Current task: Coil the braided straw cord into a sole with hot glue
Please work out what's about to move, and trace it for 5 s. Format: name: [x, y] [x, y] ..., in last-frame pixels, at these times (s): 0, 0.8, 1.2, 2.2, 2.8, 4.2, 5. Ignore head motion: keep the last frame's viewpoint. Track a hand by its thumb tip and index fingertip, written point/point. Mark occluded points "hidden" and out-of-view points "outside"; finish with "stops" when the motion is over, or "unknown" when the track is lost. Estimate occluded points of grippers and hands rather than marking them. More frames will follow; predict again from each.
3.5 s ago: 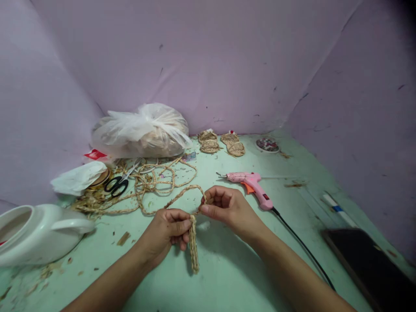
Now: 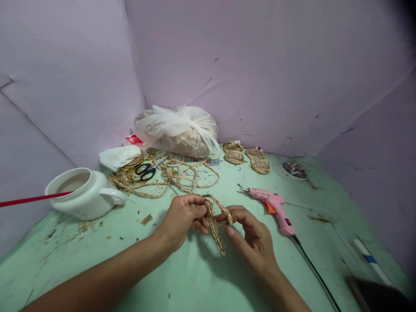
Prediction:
braided straw cord with coiled sole: [216, 229] [235, 250] [234, 247] [243, 252] [237, 250] [240, 253] [239, 252]
left hand: [212, 209]/[209, 209] [208, 250]/[209, 259] [208, 244]/[211, 252] [223, 245]/[224, 246] [225, 247]/[227, 248] [230, 251]/[234, 251] [235, 252]/[238, 255]
right hand: [229, 228]/[225, 226] [244, 273]/[232, 265] [231, 271]/[223, 264] [254, 268]/[251, 253] [249, 261]/[241, 253] [250, 266]/[244, 251] [247, 263]/[242, 255]

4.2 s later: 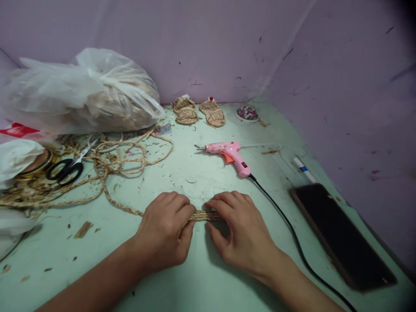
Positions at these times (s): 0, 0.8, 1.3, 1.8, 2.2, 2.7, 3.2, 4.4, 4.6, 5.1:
braided straw cord with coiled sole: [202, 216] [201, 215] [208, 216] [205, 215] [201, 215] [192, 221] [190, 223] [210, 214] [196, 224] [178, 246]
left hand: [191, 219]/[196, 216] [196, 218]/[200, 219] [197, 218]/[201, 218] [197, 218]/[202, 219] [196, 221]/[200, 220] [170, 226]/[171, 222] [173, 222]/[172, 228] [190, 230]/[193, 244] [188, 228]/[187, 244] [172, 233]/[183, 245]
right hand: [213, 223]/[206, 211] [210, 221]/[204, 216] [226, 220]/[219, 217] [215, 220]/[210, 216] [209, 223]/[201, 215] [206, 226]/[198, 222] [195, 228]/[190, 224] [209, 213]/[207, 210] [199, 228]/[197, 224] [189, 250]/[173, 234]

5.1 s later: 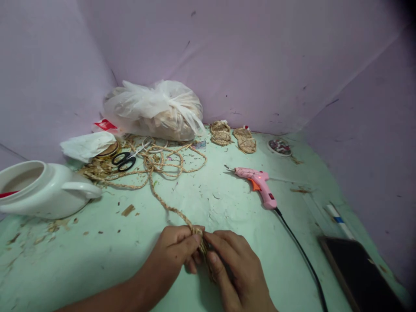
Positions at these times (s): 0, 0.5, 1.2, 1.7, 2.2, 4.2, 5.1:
braided straw cord with coiled sole: [204, 249] [200, 254] [194, 257] [194, 255] [192, 258] [190, 252] [196, 247]
pink hot glue gun: [257, 181] [257, 181] [257, 181] [251, 179] [266, 219] hidden [251, 235]
left hand: [202, 235]/[206, 251] [200, 231]/[200, 246] [202, 240]/[199, 249] [202, 236]/[205, 234] [201, 234]/[198, 227] [197, 237]/[195, 233] [200, 229]/[194, 227]
right hand: [214, 256]/[203, 237] [212, 260]/[201, 235] [221, 250]/[212, 224] [252, 195]/[252, 197] [262, 242]/[250, 233] unknown

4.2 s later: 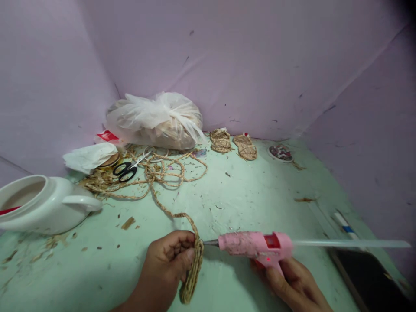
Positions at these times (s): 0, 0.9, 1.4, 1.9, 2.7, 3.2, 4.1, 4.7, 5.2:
braided straw cord with coiled sole: [193, 270] [199, 264] [200, 260] [201, 254] [201, 251] [198, 244] [195, 238] stops
left hand: [201, 253]/[199, 248] [204, 243]/[196, 240] [203, 239]/[195, 235] [205, 235]/[196, 230] [201, 231]/[193, 224] [199, 226]/[190, 218] [196, 221]/[186, 214] [199, 224]/[190, 217] [198, 223]/[190, 215]

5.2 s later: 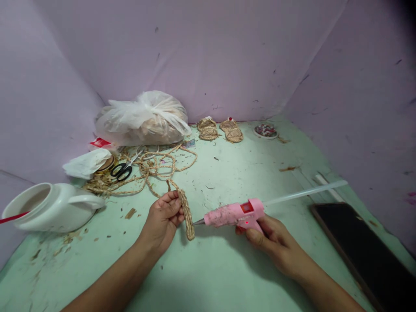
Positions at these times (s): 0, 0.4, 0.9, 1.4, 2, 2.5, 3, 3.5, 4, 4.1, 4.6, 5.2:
braided straw cord with coiled sole: [187, 215] [188, 216] [185, 213] [185, 211] [183, 210] [193, 231] [196, 266] [179, 247] [172, 239] [169, 242] [165, 244] [170, 228]
pink hot glue gun: [240, 215] [240, 214] [239, 216] [238, 219] [237, 221] [249, 170] stops
left hand: [187, 201]/[180, 197] [187, 201]/[181, 197] [184, 199]/[178, 195] [182, 198]/[176, 194] [180, 199]/[175, 194] [192, 214]/[187, 211] [195, 254]/[198, 247] [188, 239]/[185, 235] [179, 219]/[180, 214] [180, 223]/[180, 219] [179, 226]/[179, 224] [177, 210]/[173, 205]
right hand: [246, 229]/[234, 229] [246, 228]/[235, 228] [245, 229]/[238, 233] [245, 231]/[238, 234] [247, 237]/[240, 237] [252, 175]/[256, 185] [185, 185]/[162, 195] [171, 140]/[166, 147] [226, 185]/[207, 173] [229, 181]/[213, 154] [192, 203]/[197, 212] [198, 207]/[186, 202]

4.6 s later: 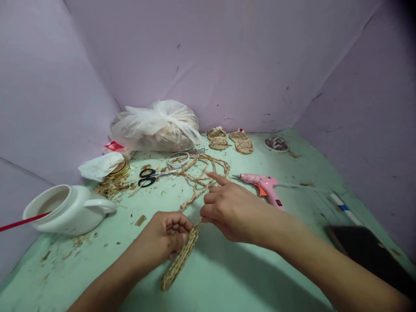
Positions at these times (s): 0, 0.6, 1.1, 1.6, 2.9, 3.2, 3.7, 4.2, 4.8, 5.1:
braided straw cord with coiled sole: [181, 258] [186, 241] [190, 234] [194, 234] [215, 238] [214, 237] [220, 236] [223, 237] [228, 238] [228, 238]
left hand: [196, 240]/[194, 237] [194, 222]/[187, 216] [195, 219]/[186, 211] [196, 218]/[188, 211] [200, 239]/[208, 229] [201, 239]/[207, 233] [208, 246]/[214, 242] [212, 241]/[217, 242] stops
right hand: [208, 216]/[212, 226] [213, 220]/[200, 214] [207, 230]/[193, 228] [208, 241]/[191, 236] [230, 243]/[220, 232] [234, 242]/[222, 233] [234, 240]/[223, 234] [234, 241]/[225, 234] [244, 245]/[238, 237] [250, 230]/[242, 235]

